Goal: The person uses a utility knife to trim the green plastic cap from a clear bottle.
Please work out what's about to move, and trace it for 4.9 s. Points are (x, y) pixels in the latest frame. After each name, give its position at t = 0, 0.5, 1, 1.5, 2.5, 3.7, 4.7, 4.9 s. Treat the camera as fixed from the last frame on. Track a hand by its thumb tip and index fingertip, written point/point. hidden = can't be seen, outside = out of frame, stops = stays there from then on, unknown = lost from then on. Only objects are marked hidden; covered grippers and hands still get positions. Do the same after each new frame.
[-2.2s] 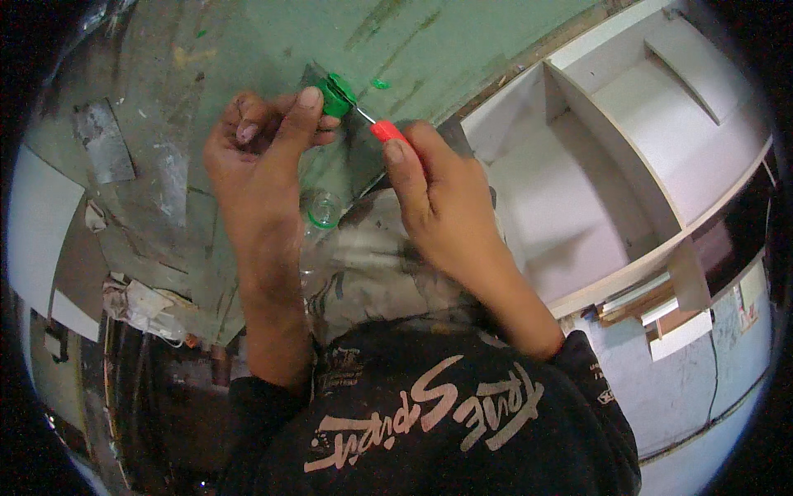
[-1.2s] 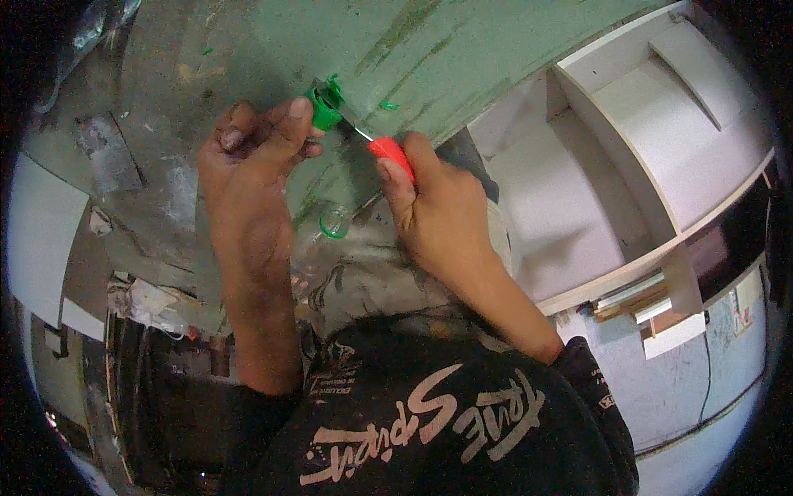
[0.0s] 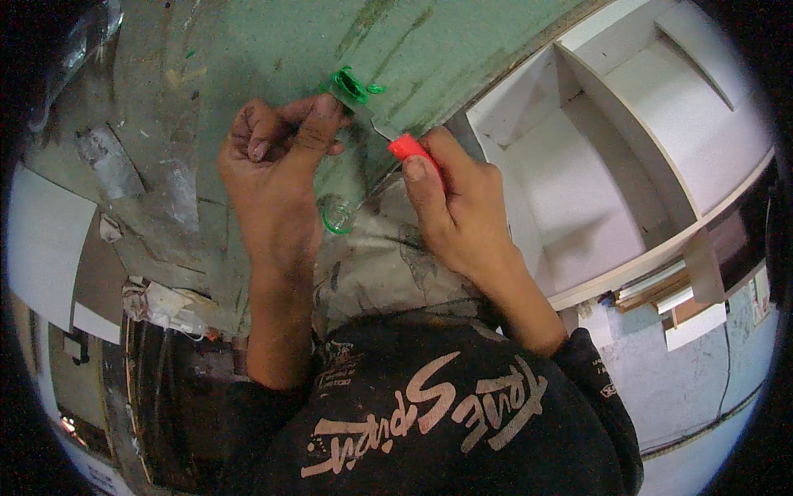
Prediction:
red-handled utility knife: (404, 148) (407, 148) (416, 158) (408, 158) (411, 162) (406, 162) (416, 151) (414, 149)

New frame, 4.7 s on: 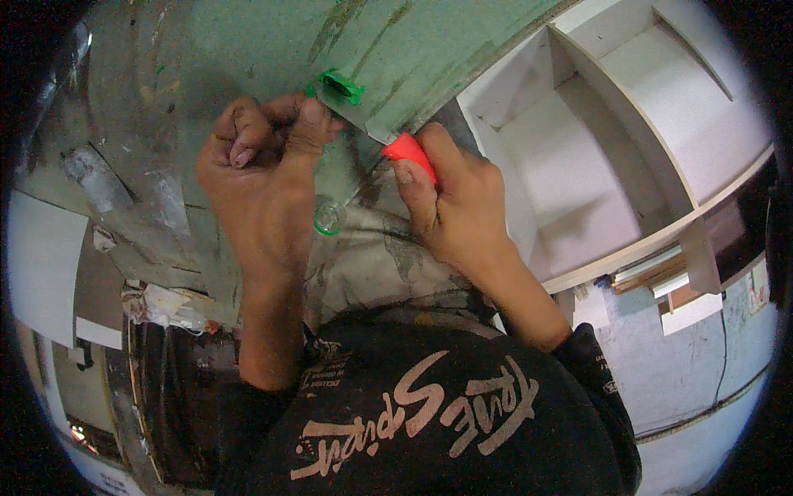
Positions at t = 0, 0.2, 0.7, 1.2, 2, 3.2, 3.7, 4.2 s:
green plastic cap: (333, 93) (333, 93) (334, 85) (360, 76) outside outside outside outside
red-handled utility knife: (401, 150) (399, 148) (403, 137) (468, 86) outside stops
left hand: (315, 102)/(263, 150) (315, 99)/(260, 148) (318, 98)/(262, 145) (365, 103)/(311, 99) outside outside outside outside
right hand: (381, 171)/(414, 150) (377, 170)/(411, 149) (383, 151)/(419, 140) (462, 99)/(466, 121) unknown

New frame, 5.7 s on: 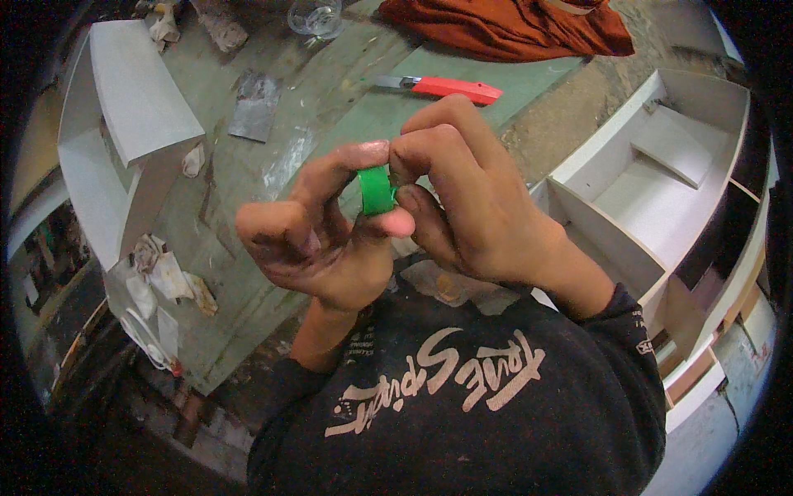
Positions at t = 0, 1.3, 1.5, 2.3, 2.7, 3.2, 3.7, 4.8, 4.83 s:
green plastic cap: (377, 190) (414, 138) (417, 148) (461, 165) (447, 153) (438, 142) (444, 136) stops
red-handled utility knife: (440, 88) (468, 195) (467, 200) (495, 167) (499, 164) (471, 177) (471, 166) stops
left hand: (411, 210)/(301, 225) (404, 145)/(403, 134) (406, 151)/(412, 144) (453, 180)/(436, 160) (446, 166)/(423, 139) (434, 154)/(405, 129) (436, 141)/(410, 133) (435, 136)/(408, 141) (435, 135)/(409, 140)
right hand: (400, 189)/(391, 149) (464, 208)/(461, 208) (460, 211)/(456, 213) (467, 169)/(475, 172) (464, 168)/(475, 177) (450, 188)/(456, 195) (443, 179)/(459, 181) (439, 172)/(455, 183) (439, 172)/(455, 184)

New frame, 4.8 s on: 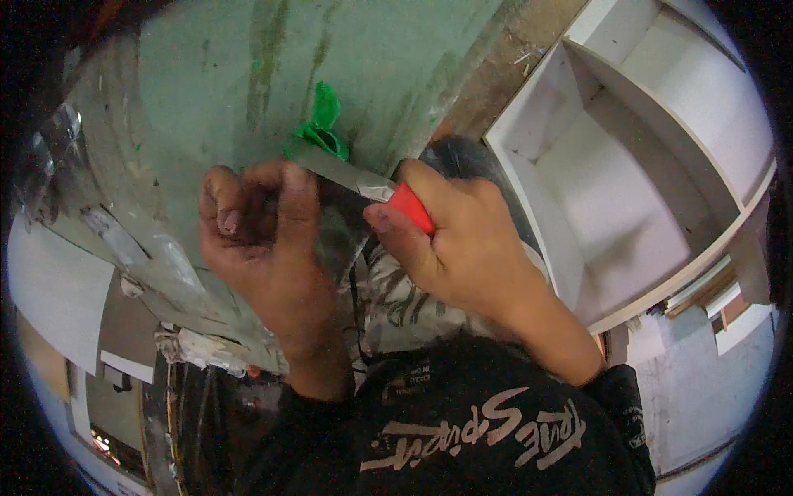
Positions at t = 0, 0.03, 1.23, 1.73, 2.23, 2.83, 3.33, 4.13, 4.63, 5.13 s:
green plastic cap: (317, 141) (317, 143) (298, 138) (289, 136) (291, 135) (293, 136) (292, 125) (295, 112) (288, 124) (288, 129)
red-handled utility knife: (404, 203) (403, 205) (365, 216) (353, 218) (352, 214) (353, 213) (349, 182) (359, 184) (353, 204) (352, 210)
left hand: (304, 166)/(257, 221) (304, 166)/(256, 221) (281, 164)/(228, 205) (266, 156)/(206, 192) (267, 151)/(207, 190) (265, 152)/(205, 188) (282, 147)/(239, 177) (290, 130)/(248, 166) (285, 144)/(239, 186) (282, 153)/(231, 199)
right hand: (357, 225)/(409, 201) (356, 226)/(409, 203) (318, 224)/(372, 230) (299, 223)/(364, 227) (309, 220)/(368, 223) (318, 212)/(367, 219) (322, 182)/(354, 193) (329, 180)/(352, 201) (316, 203)/(359, 227) (308, 209)/(361, 227)

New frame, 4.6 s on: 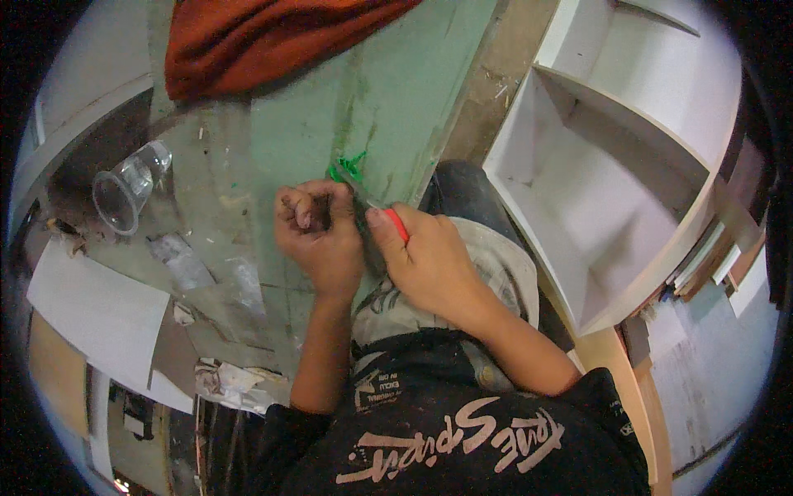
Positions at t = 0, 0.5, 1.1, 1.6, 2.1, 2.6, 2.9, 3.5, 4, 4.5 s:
green plastic cap: (346, 171) (346, 174) (347, 170) (345, 168) (351, 169) (350, 174) (350, 174) (354, 175) (360, 180) (359, 186)
red-handled utility knife: (392, 219) (391, 223) (390, 217) (389, 196) (401, 222) (402, 226) (398, 223) (405, 231) (416, 236) (417, 244)
left hand: (345, 184)/(314, 212) (344, 189)/(311, 220) (346, 186)/(309, 217) (347, 183)/(309, 214) (344, 190)/(310, 224) (347, 196)/(313, 227) (346, 197)/(313, 224) (353, 196)/(321, 226) (362, 199)/(330, 220) (356, 206)/(308, 226)
right hand: (371, 218)/(395, 237) (366, 222)/(397, 236) (362, 218)/(396, 231) (377, 206)/(400, 231) (372, 228)/(407, 235) (386, 231)/(413, 239) (367, 229)/(402, 229) (384, 233)/(409, 232) (395, 237)/(423, 249) (397, 243)/(424, 252)

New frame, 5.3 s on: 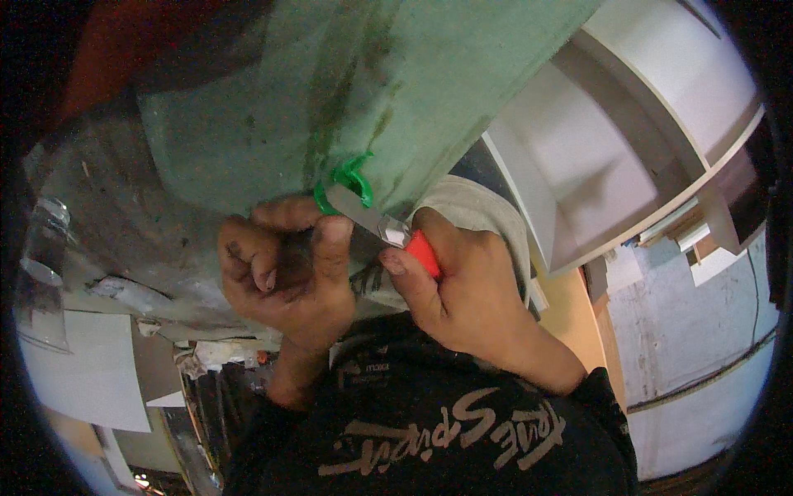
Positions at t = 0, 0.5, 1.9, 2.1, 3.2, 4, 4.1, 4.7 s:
green plastic cap: (343, 190) (341, 184) (341, 173) (344, 167) (402, 168) (398, 177) (387, 180) (372, 163)
red-handled utility knife: (418, 248) (412, 232) (414, 221) (416, 215) (448, 227) (437, 202) (462, 229) (442, 223)
left hand: (344, 223)/(277, 261) (342, 217)/(277, 258) (337, 195)/(272, 246) (338, 191)/(275, 238) (393, 194)/(327, 236) (383, 203)/(315, 243) (378, 209)/(310, 251) (375, 204)/(324, 241)
right hand: (390, 255)/(419, 244) (374, 247)/(414, 228) (374, 236)/(415, 229) (376, 230)/(414, 226) (421, 239)/(438, 235) (428, 226)/(441, 231) (435, 246)/(448, 245) (406, 251)/(431, 225)

